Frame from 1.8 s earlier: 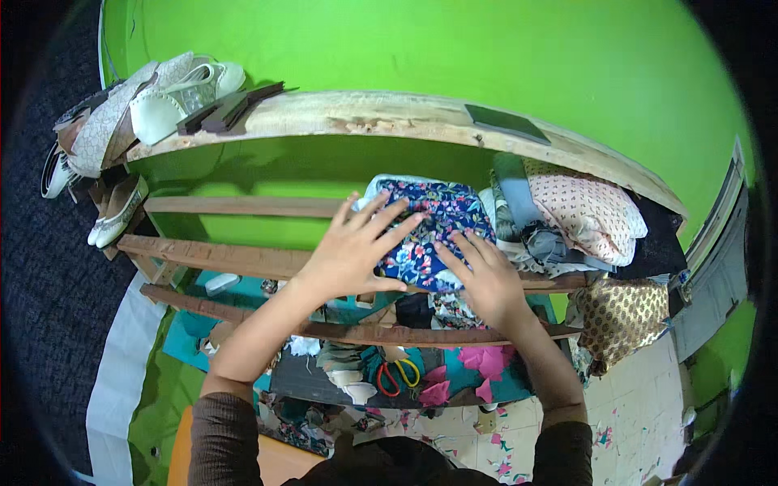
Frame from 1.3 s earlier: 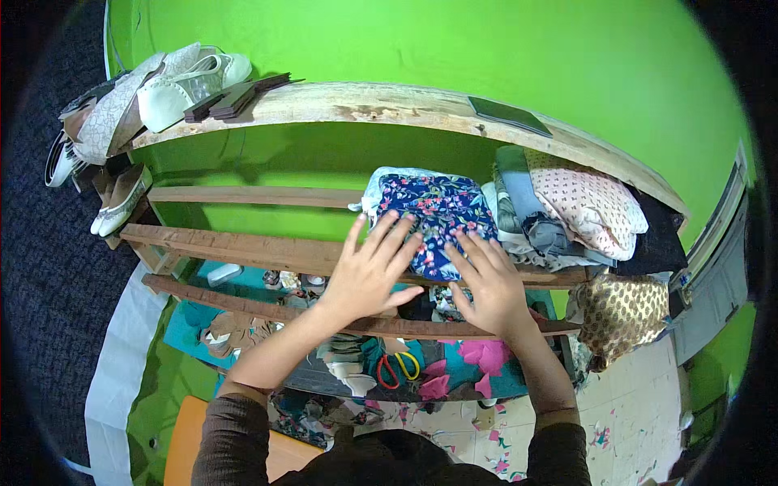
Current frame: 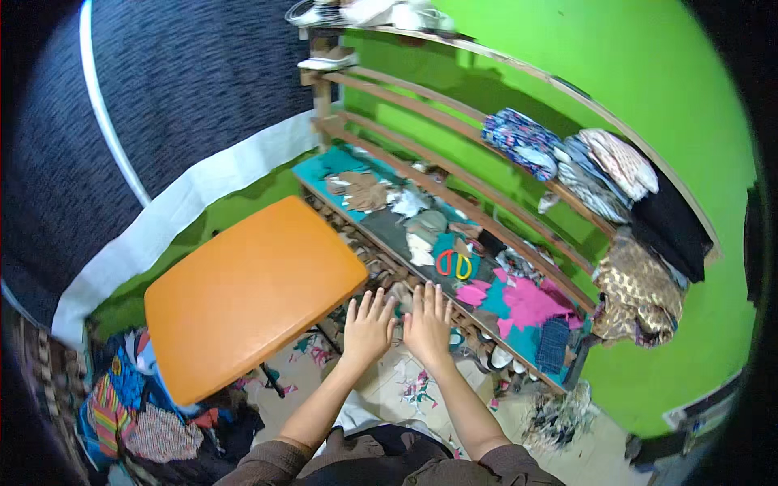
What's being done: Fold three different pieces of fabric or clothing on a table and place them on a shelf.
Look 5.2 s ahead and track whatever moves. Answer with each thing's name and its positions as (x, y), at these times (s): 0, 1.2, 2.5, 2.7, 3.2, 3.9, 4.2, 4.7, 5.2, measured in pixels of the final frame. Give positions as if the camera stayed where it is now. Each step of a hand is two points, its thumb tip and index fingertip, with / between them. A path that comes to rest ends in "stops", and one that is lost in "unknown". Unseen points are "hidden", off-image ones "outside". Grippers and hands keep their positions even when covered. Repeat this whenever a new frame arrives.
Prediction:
multicolored striped fabric: (107, 411) (107, 411) (156, 448) (174, 441) (174, 414) (293, 284) (335, 269) (333, 283) (331, 286)
left hand: (394, 319)/(392, 296) outside (140, 452)/(134, 448) (156, 448)/(150, 443) (188, 466)/(155, 461) (323, 353)/(301, 337) (343, 281)/(326, 268) (322, 279)/(297, 252) (323, 285)/(293, 274)
right hand: (409, 314)/(421, 286) outside/(218, 476) (128, 418)/(139, 426) (132, 419)/(136, 425) (148, 416)/(138, 413) (375, 210)/(366, 209) (400, 200)/(391, 196) (359, 265)/(349, 229) (381, 196)/(377, 201)

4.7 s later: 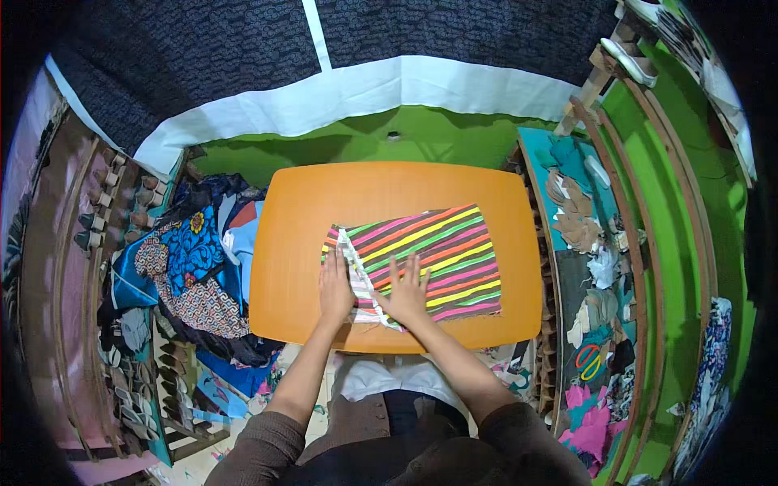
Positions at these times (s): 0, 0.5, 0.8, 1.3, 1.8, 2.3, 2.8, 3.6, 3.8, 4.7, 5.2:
multicolored striped fabric: (416, 265) (408, 260) (451, 251) (417, 248) (375, 234) (355, 229) (344, 230) (353, 226) (351, 223) (353, 214) (374, 212)
left hand: (347, 280)/(339, 251) (349, 284)/(334, 261) (341, 272)/(328, 254) (315, 269)/(313, 243) (338, 246)/(329, 208) (313, 210)/(313, 211) (319, 224)/(319, 207) (335, 225)/(343, 213) (335, 234)/(347, 215) (328, 188)/(334, 183) (410, 271)/(415, 256)
right hand: (383, 290)/(400, 256) (464, 240)/(459, 242) (544, 240)/(542, 233) (483, 258)/(492, 243) (359, 230)/(366, 223) (393, 258)/(409, 230) (389, 270)/(408, 243) (318, 257)/(358, 237) (317, 243)/(355, 227) (320, 255)/(326, 240) (442, 268)/(444, 242)

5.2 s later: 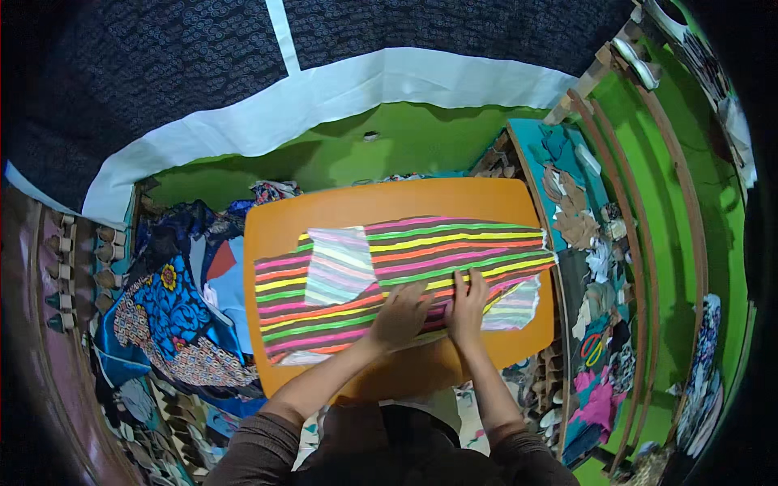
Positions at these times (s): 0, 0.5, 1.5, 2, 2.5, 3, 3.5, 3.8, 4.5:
multicolored striped fabric: (399, 282) (417, 276) (439, 291) (445, 294) (436, 293) (424, 293) (417, 293) (409, 294) (406, 298)
left hand: (426, 311)/(431, 295) (478, 297)/(479, 281) (485, 299)/(482, 271) (424, 302)/(429, 291) (475, 287)/(470, 263) (374, 277)/(356, 259) (348, 320)/(342, 298) (345, 319)/(345, 313) (351, 336)/(341, 289)
right hand: (456, 298)/(456, 273) (513, 239)/(507, 231) (522, 237)/(519, 223) (537, 274)/(524, 269) (477, 277)/(477, 254) (513, 264)/(515, 244) (400, 321)/(394, 298) (371, 318)/(355, 296) (359, 314)/(357, 291)

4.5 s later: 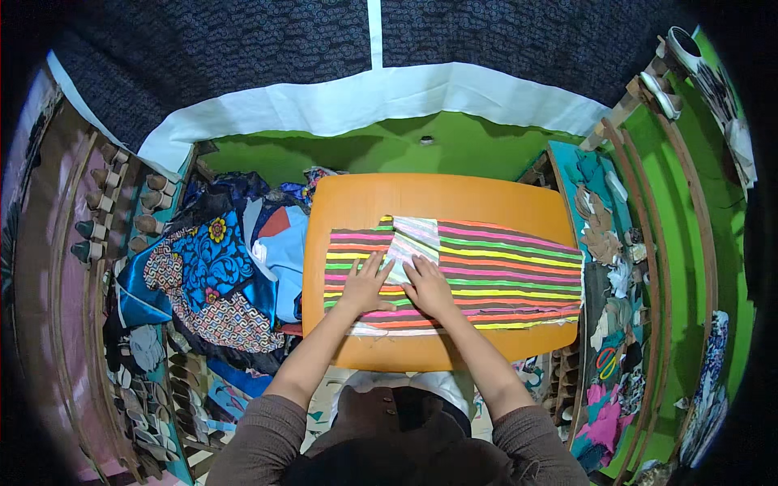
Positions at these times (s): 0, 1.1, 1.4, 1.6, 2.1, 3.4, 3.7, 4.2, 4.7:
multicolored striped fabric: (450, 277) (455, 278) (452, 269) (457, 272) (446, 276) (458, 296) (451, 292) (446, 282) (375, 269)
left hand: (393, 308)/(392, 260) (407, 303)/(410, 278) (387, 286)/(391, 260) (451, 299)/(455, 275) (533, 319)/(540, 303) (507, 358)/(512, 328) (518, 337)/(510, 321) (445, 317)/(433, 313) (332, 268)/(318, 268)
right hand: (405, 286)/(406, 264) (425, 313)/(424, 294) (479, 307)/(479, 288) (510, 292)/(510, 274) (547, 260)/(545, 241) (528, 283)/(518, 283) (523, 273)/(512, 269) (486, 243)/(472, 227) (374, 210)/(375, 195)

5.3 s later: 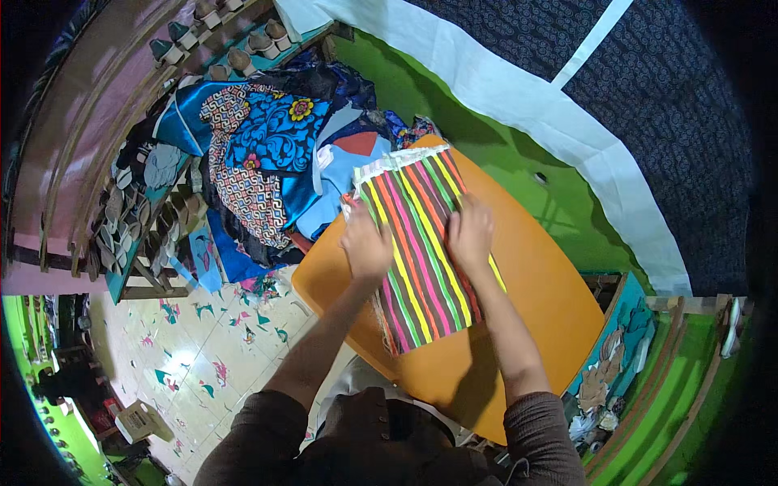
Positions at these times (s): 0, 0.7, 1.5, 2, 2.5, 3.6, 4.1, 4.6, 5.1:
multicolored striped fabric: (421, 249) (426, 246) (435, 345) (433, 319) (417, 279) (452, 294) (462, 302) (480, 360) (525, 480)
left hand: (384, 227)/(365, 209) (419, 331)/(425, 306) (404, 391)/(403, 380) (386, 346)/(378, 324) (370, 269)/(359, 276) (410, 307)/(401, 275) (439, 280)/(427, 258) (451, 326)/(440, 309) (514, 437)/(518, 426)
right hand: (449, 217)/(453, 203) (467, 314)/(459, 294) (491, 371)/(475, 360) (490, 330)/(487, 321) (472, 236)/(476, 237) (517, 288)/(514, 286) (489, 326)/(490, 319) (493, 381)/(497, 365) outside

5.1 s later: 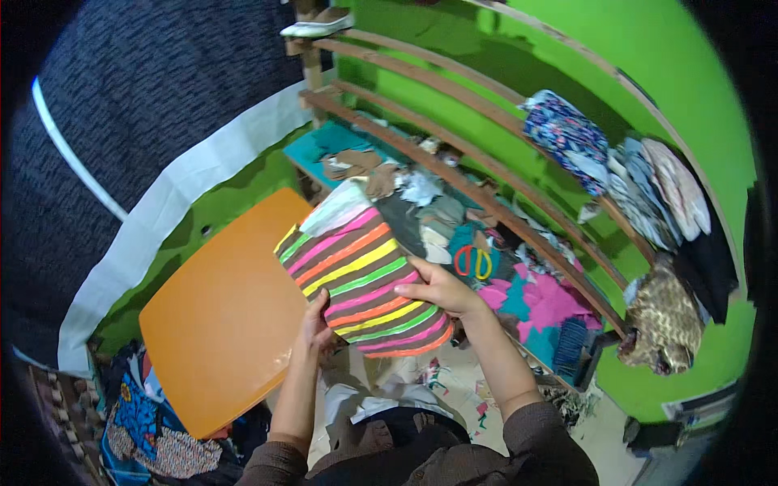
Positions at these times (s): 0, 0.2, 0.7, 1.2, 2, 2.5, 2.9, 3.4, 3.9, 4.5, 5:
multicolored striped fabric: (362, 273) (430, 263) (563, 153) (567, 117) (576, 137) (578, 135) (578, 135) (578, 135) hidden hidden hidden
left hand: (325, 290)/(337, 280) (388, 260)/(383, 246) (521, 100)/(522, 107) (546, 72)/(549, 84) (570, 142)/(570, 129) (546, 167)/(553, 143) (421, 239)/(415, 213) (247, 393)/(230, 380) outside (182, 459)/(175, 458) (179, 422)/(168, 415)
right hand: (398, 289)/(386, 263) (479, 268)/(474, 242) (612, 157)/(606, 137) (610, 111)/(611, 109) (574, 146)/(587, 144) (561, 181)/(577, 163) (447, 238)/(454, 214) (260, 384)/(246, 367) (225, 480)/(209, 474) (181, 448)/(176, 442) (174, 408)/(175, 391)

